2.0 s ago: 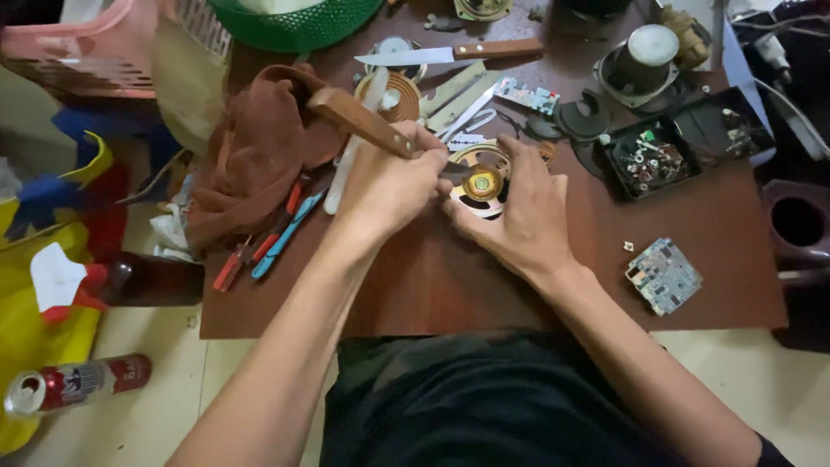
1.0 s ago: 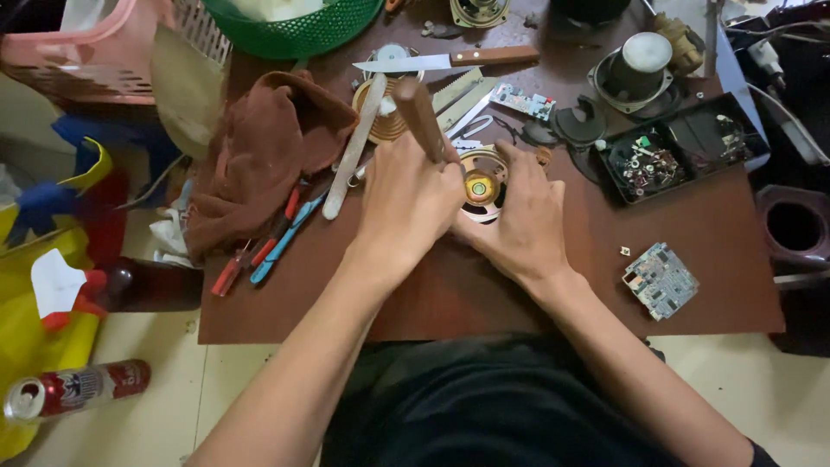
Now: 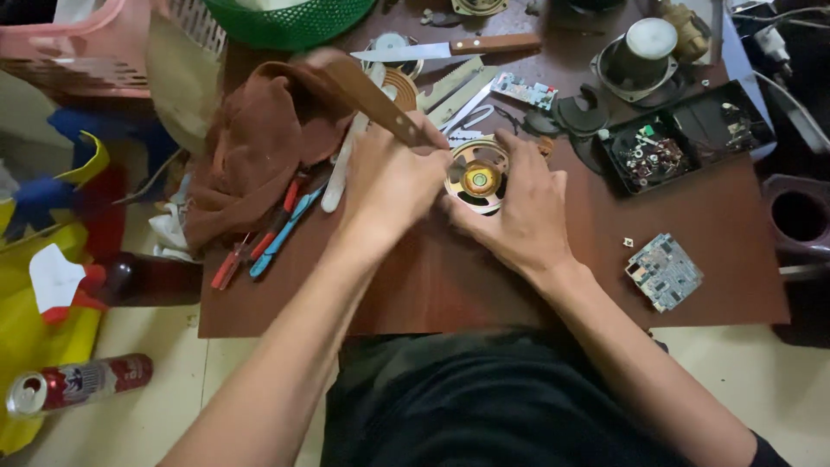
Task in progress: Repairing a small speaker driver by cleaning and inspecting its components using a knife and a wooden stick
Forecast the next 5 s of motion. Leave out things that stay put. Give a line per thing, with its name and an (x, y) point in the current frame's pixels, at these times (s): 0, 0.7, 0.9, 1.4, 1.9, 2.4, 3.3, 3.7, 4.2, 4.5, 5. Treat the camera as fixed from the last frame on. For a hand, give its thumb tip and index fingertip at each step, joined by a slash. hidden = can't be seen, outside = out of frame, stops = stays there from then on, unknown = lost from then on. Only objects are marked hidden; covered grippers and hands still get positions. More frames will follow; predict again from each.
wooden-handled knife: (399, 125) (420, 154) (395, 123) (380, 170) (437, 278) (363, 227) (329, 187) (338, 172) (334, 152) (335, 168) (351, 185)
left hand: (445, 158)/(449, 148) (447, 164)/(456, 163) (444, 162)/(453, 152) (465, 157)/(459, 161) (441, 199)/(447, 186) (424, 190)/(433, 193) (440, 155)/(410, 175) (434, 151)/(409, 171) (426, 155)/(417, 170) (441, 156)/(409, 170) (431, 167)/(426, 179)
right hand: (453, 207)/(498, 131) (452, 203)/(498, 133) (449, 202)/(497, 131) (448, 205)/(498, 132) (460, 210)/(509, 131) (443, 203)/(484, 125) (436, 192)/(479, 123) (441, 194)/(480, 127) (437, 193)/(478, 125) (435, 193)/(481, 126) (442, 192)/(481, 124)

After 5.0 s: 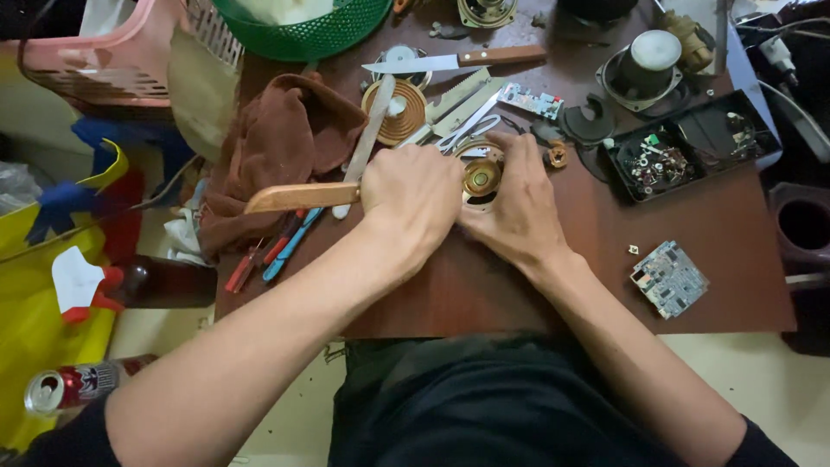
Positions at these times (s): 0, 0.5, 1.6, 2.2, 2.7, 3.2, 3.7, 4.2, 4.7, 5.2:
wooden-handled knife: (361, 192) (344, 190) (369, 214) (358, 215) (364, 206) (349, 191) (349, 194) (343, 165) (351, 176) (343, 177)
left hand: (438, 176)/(434, 187) (443, 167)/(414, 187) (451, 182)/(437, 216) (458, 183)/(430, 194) (446, 190)/(425, 215) (442, 188)/(413, 208) (450, 167)/(423, 183) (446, 190)/(421, 168) (451, 164)/(427, 174) (442, 163)/(407, 184)

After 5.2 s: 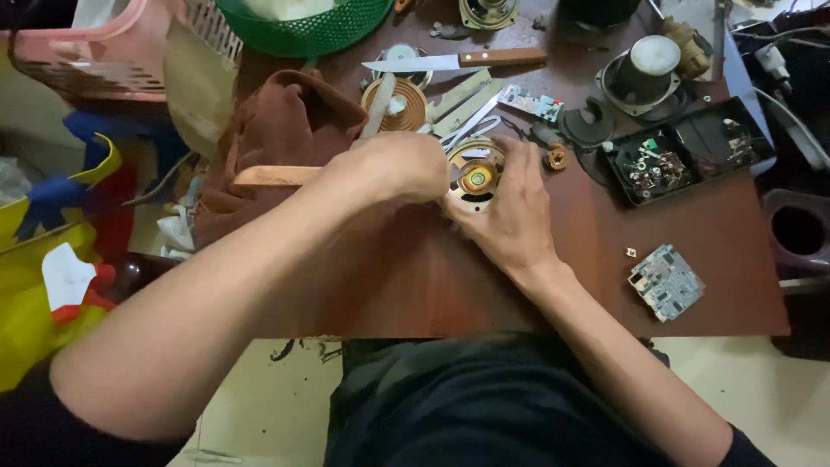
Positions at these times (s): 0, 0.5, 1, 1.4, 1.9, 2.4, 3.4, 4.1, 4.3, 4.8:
wooden-handled knife: (342, 176) (357, 167) (356, 166) (356, 163) (358, 144) (354, 148) (384, 222) (360, 197) (369, 190) (364, 187)
left hand: (442, 163)/(406, 184) (445, 181)/(432, 171) (460, 167)/(433, 169) (448, 181)/(432, 171) (447, 165)/(438, 163) (453, 179)/(432, 165) (455, 204)/(442, 213) (453, 173)/(436, 185) (452, 180)/(442, 172) (457, 169)/(437, 175)
right hand: (445, 197)/(492, 138) (452, 197)/(494, 141) (449, 193)/(491, 140) (448, 201)/(492, 136) (444, 200)/(492, 139) (446, 202)/(491, 140) (466, 214)/(498, 111) (450, 194)/(492, 130) (454, 189)/(494, 128) (454, 180)/(495, 127)

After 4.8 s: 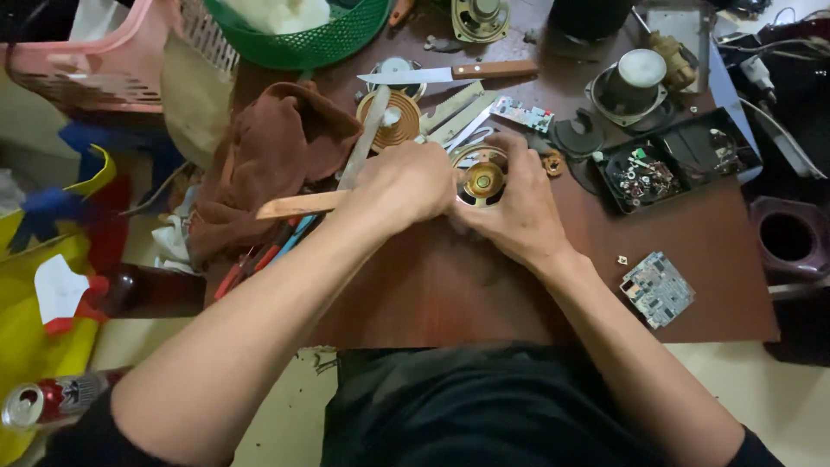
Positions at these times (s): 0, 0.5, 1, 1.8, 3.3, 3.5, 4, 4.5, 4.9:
wooden-handled knife: (358, 197) (351, 230) (363, 274) (363, 273) (342, 192) (336, 203) (335, 202) (340, 175) (322, 178)
small brass-colored speaker frame: (481, 178) (476, 176) (479, 176) (480, 176) (466, 173) (462, 174) (460, 178) stops
left hand: (449, 180)/(430, 185) (430, 172)/(419, 189) (419, 214)/(422, 232) (417, 218)/(421, 234) (428, 202)/(408, 180) (422, 186)/(412, 177) (439, 178)/(414, 186) (439, 164)/(416, 169) (425, 172)/(404, 176)
right hand: (447, 190)/(486, 138) (454, 194)/(482, 133) (478, 174)/(482, 164) (468, 186)/(525, 159) (440, 205)/(485, 133) (435, 195)/(485, 133) (431, 201)/(478, 133) (436, 189)/(479, 136) (432, 214)/(476, 125)

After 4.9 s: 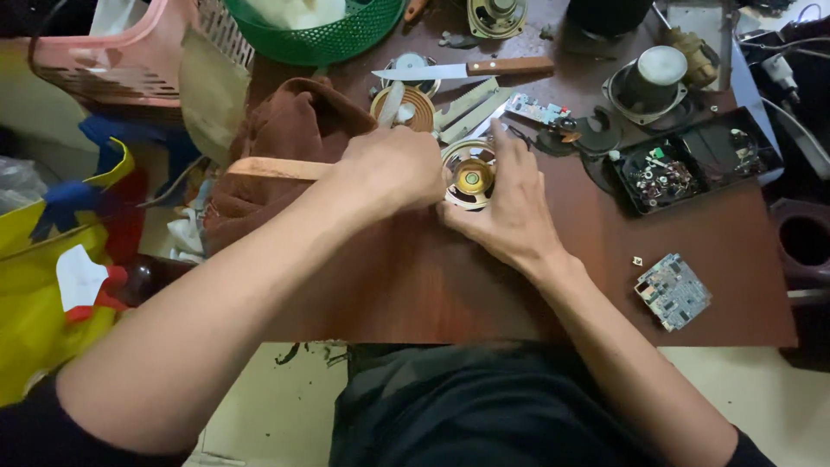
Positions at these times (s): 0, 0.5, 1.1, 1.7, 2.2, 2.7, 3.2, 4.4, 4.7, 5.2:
wooden-handled knife: (337, 173) (366, 145) (352, 165) (343, 173) (352, 176) (355, 170) (351, 165) (348, 151) (354, 166) (354, 168)
left hand: (441, 168)/(418, 172) (439, 161)/(435, 159) (446, 173)/(424, 164) (413, 171)/(400, 167) (437, 181)/(409, 165) (430, 151)/(421, 160) (419, 143)/(417, 160) (451, 155)/(417, 150) (455, 152)/(416, 162) (447, 163)/(416, 169)
right hand: (446, 211)/(493, 122) (436, 203)/(490, 137) (444, 182)/(493, 138) (440, 192)/(494, 137) (436, 186)/(497, 137) (443, 175)/(500, 135) (440, 178)/(500, 137) (443, 194)/(492, 132) (447, 203)/(490, 137) (449, 200)/(491, 137)

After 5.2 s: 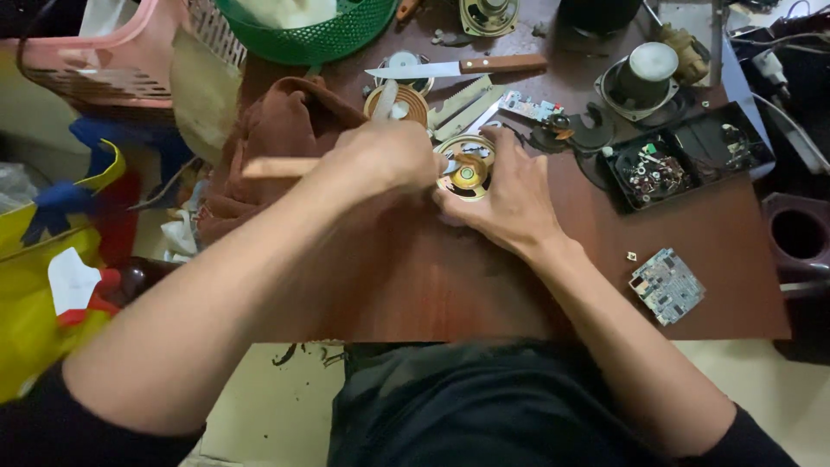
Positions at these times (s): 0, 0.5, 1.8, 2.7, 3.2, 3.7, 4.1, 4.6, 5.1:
wooden-handled knife: (348, 166) (353, 140) (333, 192) (342, 190) (342, 192) (337, 179) (330, 191) (342, 201) (343, 178)
brown speaker membrane scrap: (477, 163) (475, 162) (452, 166) (470, 145) (523, 128) (569, 161) stops
left hand: (440, 160)/(409, 167) (433, 151)/(417, 164) (416, 174)/(399, 185) (418, 178)/(410, 185) (421, 178)/(408, 194) (425, 178)/(407, 186) (410, 170)/(398, 181) (429, 164)/(397, 172) (436, 160)/(405, 167)
right hand: (442, 197)/(484, 134) (440, 200)/(481, 137) (457, 159)/(460, 157) (470, 141)/(471, 139) (515, 111)/(512, 114) (451, 204)/(483, 125) (425, 203)/(466, 133) (429, 194)/(474, 135) (429, 193)/(476, 133)

